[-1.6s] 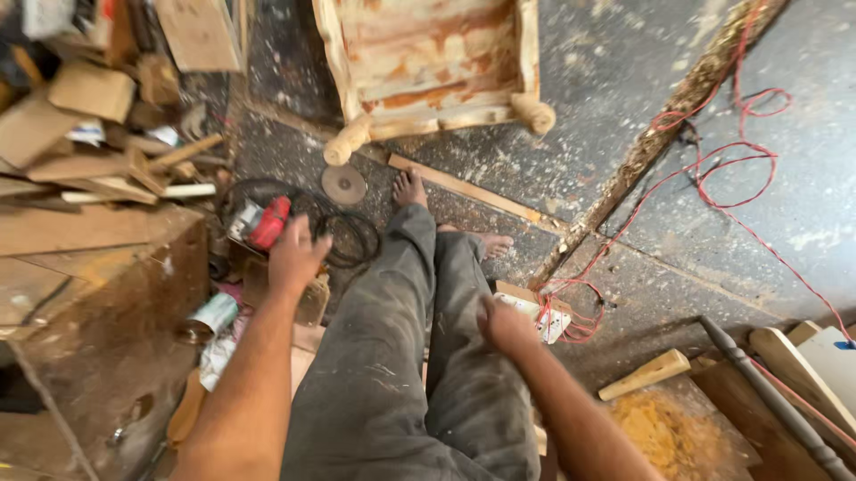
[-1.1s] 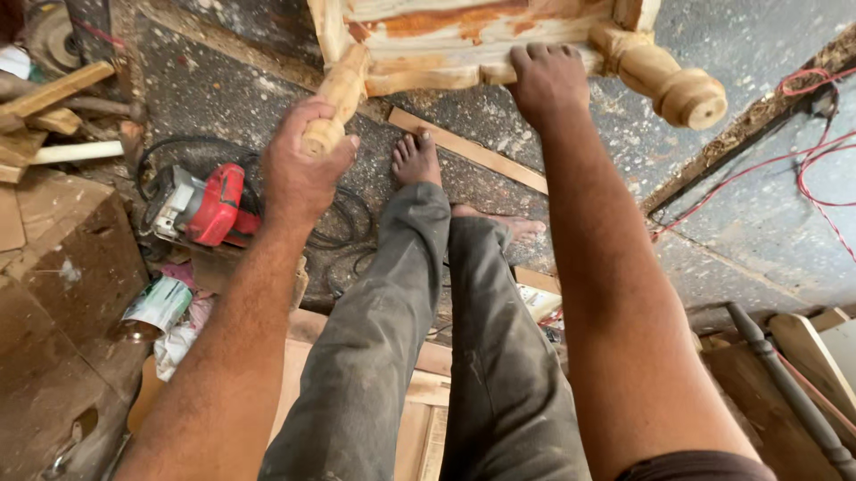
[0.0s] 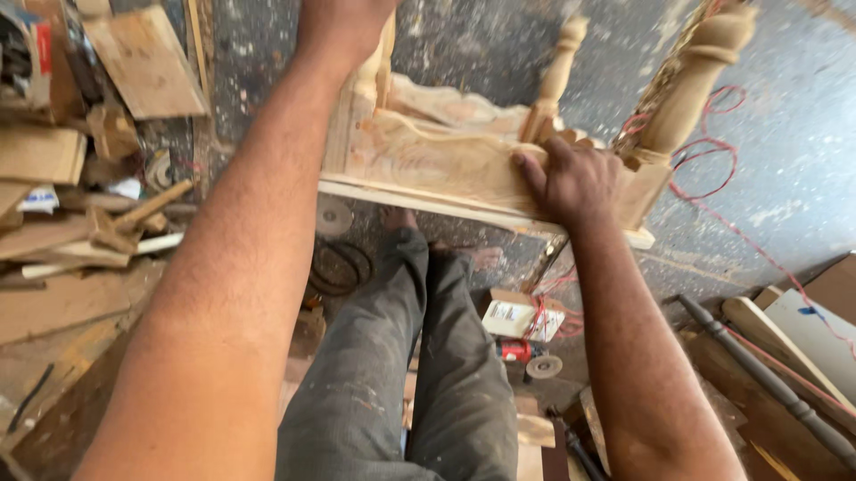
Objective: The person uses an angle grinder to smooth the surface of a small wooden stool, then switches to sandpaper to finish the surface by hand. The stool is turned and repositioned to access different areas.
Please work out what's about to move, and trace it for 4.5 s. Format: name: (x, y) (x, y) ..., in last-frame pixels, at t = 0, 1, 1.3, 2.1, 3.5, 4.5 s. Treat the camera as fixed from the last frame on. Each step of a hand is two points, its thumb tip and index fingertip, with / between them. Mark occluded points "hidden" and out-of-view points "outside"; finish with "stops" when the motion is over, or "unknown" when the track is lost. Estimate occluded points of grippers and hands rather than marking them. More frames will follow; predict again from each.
small wooden stool with turned legs: (475, 147) (466, 154) (468, 139) (425, 70) (511, 128) (511, 128)
small piece of brown sandpaper: hidden hidden hidden outside (356, 208) (413, 256)
right hand: (519, 158)/(548, 159) (513, 162)/(530, 155) (518, 164)/(535, 155) (354, 101)/(418, 45) (366, 216)/(380, 202) (444, 247)/(430, 241)

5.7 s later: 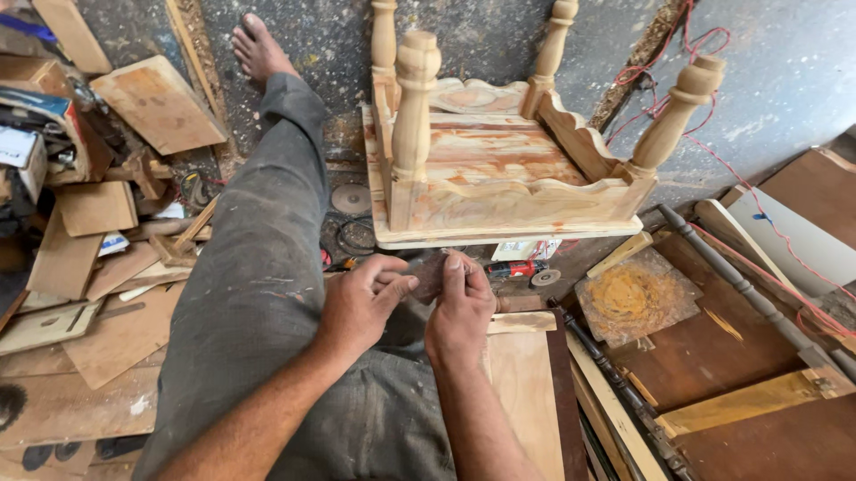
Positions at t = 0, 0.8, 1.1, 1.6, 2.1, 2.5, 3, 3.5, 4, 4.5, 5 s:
small wooden stool with turned legs: (498, 160) (498, 160) (498, 160) (500, 144) (500, 120) (498, 152) (499, 152) (506, 148) (502, 137) stops
small piece of brown sandpaper: (428, 277) (430, 249) (432, 253) (516, 171) (477, 177) (465, 178) (462, 174) (460, 171) (458, 167) (484, 179) (464, 189)
left hand: (412, 279)/(406, 267) (410, 267)/(418, 252) (415, 257)/(417, 250) (459, 50)/(403, 6) (487, 69)/(456, 40) (476, 14)/outside (479, 10)/outside (474, 8)/outside (480, 3)/outside (481, 29)/(439, 15) (459, 214)/(454, 211)
right hand: (455, 261)/(444, 258) (435, 260)/(427, 253) (435, 254)/(426, 251) (517, 179)/(519, 177) (483, 202)/(484, 188) (480, 186)/(478, 159) (478, 193)/(472, 165) (469, 186)/(474, 159) (476, 162)/(470, 168) (490, 182)/(475, 181) (477, 167)/(475, 193)

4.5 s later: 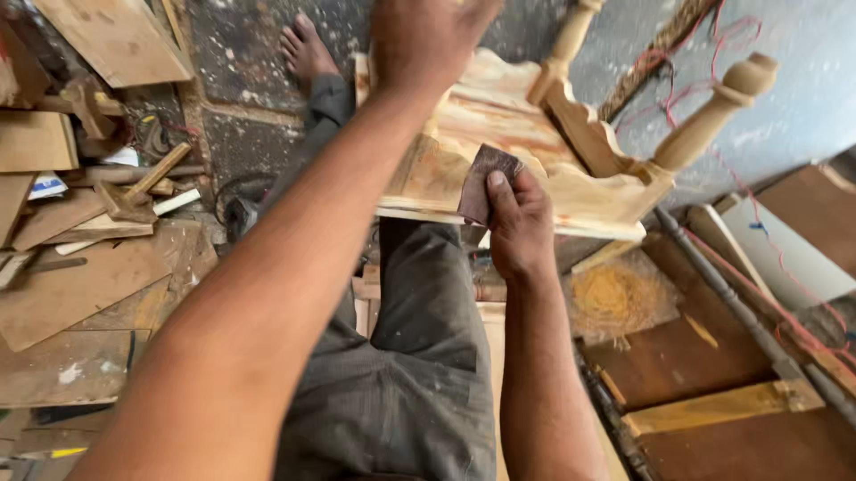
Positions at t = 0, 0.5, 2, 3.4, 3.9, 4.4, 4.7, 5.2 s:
small wooden stool with turned legs: (506, 147) (509, 142) (509, 123) (530, 157) (526, 158) (522, 166) (529, 165) (519, 152)
small piece of brown sandpaper: (486, 183) (461, 191) hidden (513, 222) (524, 177) hidden hidden hidden
left hand: (503, 5)/outside (453, 219)/(448, 215) (378, 59)/(384, 69) (502, 228)/(498, 212) (485, 146)/(484, 123) (480, 134)/(476, 116) (481, 140)/(484, 115) (483, 141)/(491, 117)
right hand: (491, 189)/(475, 183) (479, 168)/(473, 195) (450, 104)/(466, 123) (522, 222)/(520, 202) (538, 210)/(554, 178) (514, 194)/(525, 157) (507, 189)/(516, 154) (505, 213)/(508, 171)

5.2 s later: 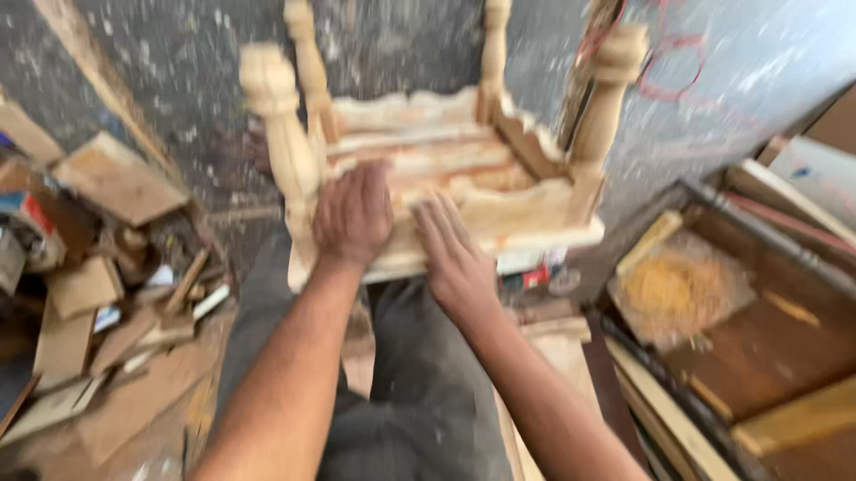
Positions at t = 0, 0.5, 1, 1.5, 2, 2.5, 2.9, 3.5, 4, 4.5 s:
small wooden stool with turned legs: (435, 180) (443, 176) (446, 179) (446, 179) (446, 179) (425, 163) (418, 156) (435, 165) (442, 161) (448, 157)
small piece of brown sandpaper: hidden (537, 214) (462, 241) (475, 258) (470, 261) (507, 172) (482, 176) (492, 177) (488, 178) (564, 154)
left hand: (401, 178)/(402, 156) (405, 180)/(397, 165) (457, 266)/(453, 221) (467, 269)/(471, 254) (472, 276)/(471, 242) (433, 172)/(415, 165) (431, 162)/(410, 167) (423, 164)/(407, 167) (418, 156)/(400, 158) (411, 162)/(395, 158)
right hand: (440, 239)/(430, 200) (531, 223)/(529, 212) (474, 254)/(482, 222) (494, 265)/(486, 252) (487, 267)/(482, 255) (499, 167)/(514, 178) (482, 155)/(499, 163) (483, 150)/(497, 163) (503, 141)/(521, 145) (557, 153)/(564, 164)

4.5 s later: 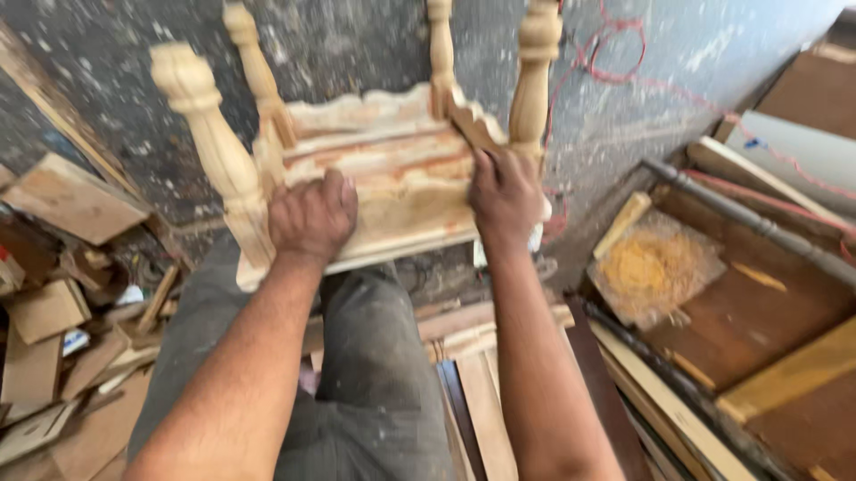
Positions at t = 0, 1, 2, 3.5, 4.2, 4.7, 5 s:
small wooden stool with turned legs: (385, 180) (469, 179) (517, 162) (470, 149) (471, 148) (473, 148) (461, 145)
left hand: (354, 189)/(339, 188) (455, 210)/(463, 173) (494, 189)/(497, 159) (519, 171)/(501, 150) (506, 197)/(498, 164) (522, 175)/(500, 162) (530, 158)/(514, 142)
right hand: (483, 161)/(493, 169) (558, 169)/(590, 173) (556, 161)/(591, 161) (561, 160)/(592, 160) (561, 166)/(593, 165) (568, 157)/(601, 154) (565, 157)/(594, 156)

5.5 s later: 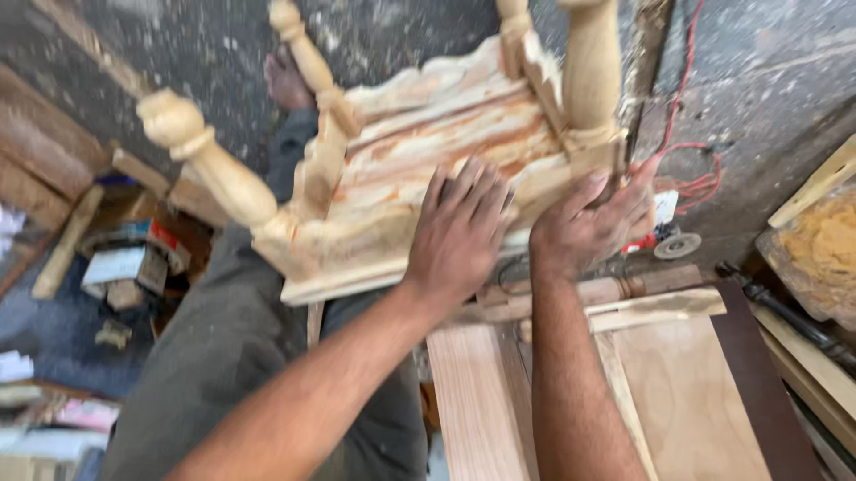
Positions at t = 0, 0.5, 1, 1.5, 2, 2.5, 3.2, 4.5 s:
small wooden stool with turned legs: (435, 174) (457, 186) (477, 185) (485, 179) (484, 181) (449, 198) (507, 200) (361, 272)
small piece of brown sandpaper: hidden (541, 172) hidden hidden hidden (519, 155) hidden (332, 398)
left hand: (530, 205)/(521, 163) (531, 154)/(511, 147) (528, 117)/(496, 122) (506, 127)/(485, 123) (503, 140)/(486, 133) (505, 105)/(490, 106) (490, 106)/(473, 91) (327, 428)/(330, 389)
right hand: (598, 174)/(655, 162) (589, 168)/(648, 152) (585, 151)/(644, 131) (585, 152)/(641, 133) (592, 164)/(645, 145) (585, 147)/(644, 128) (583, 159)/(635, 141) (344, 422)/(350, 376)

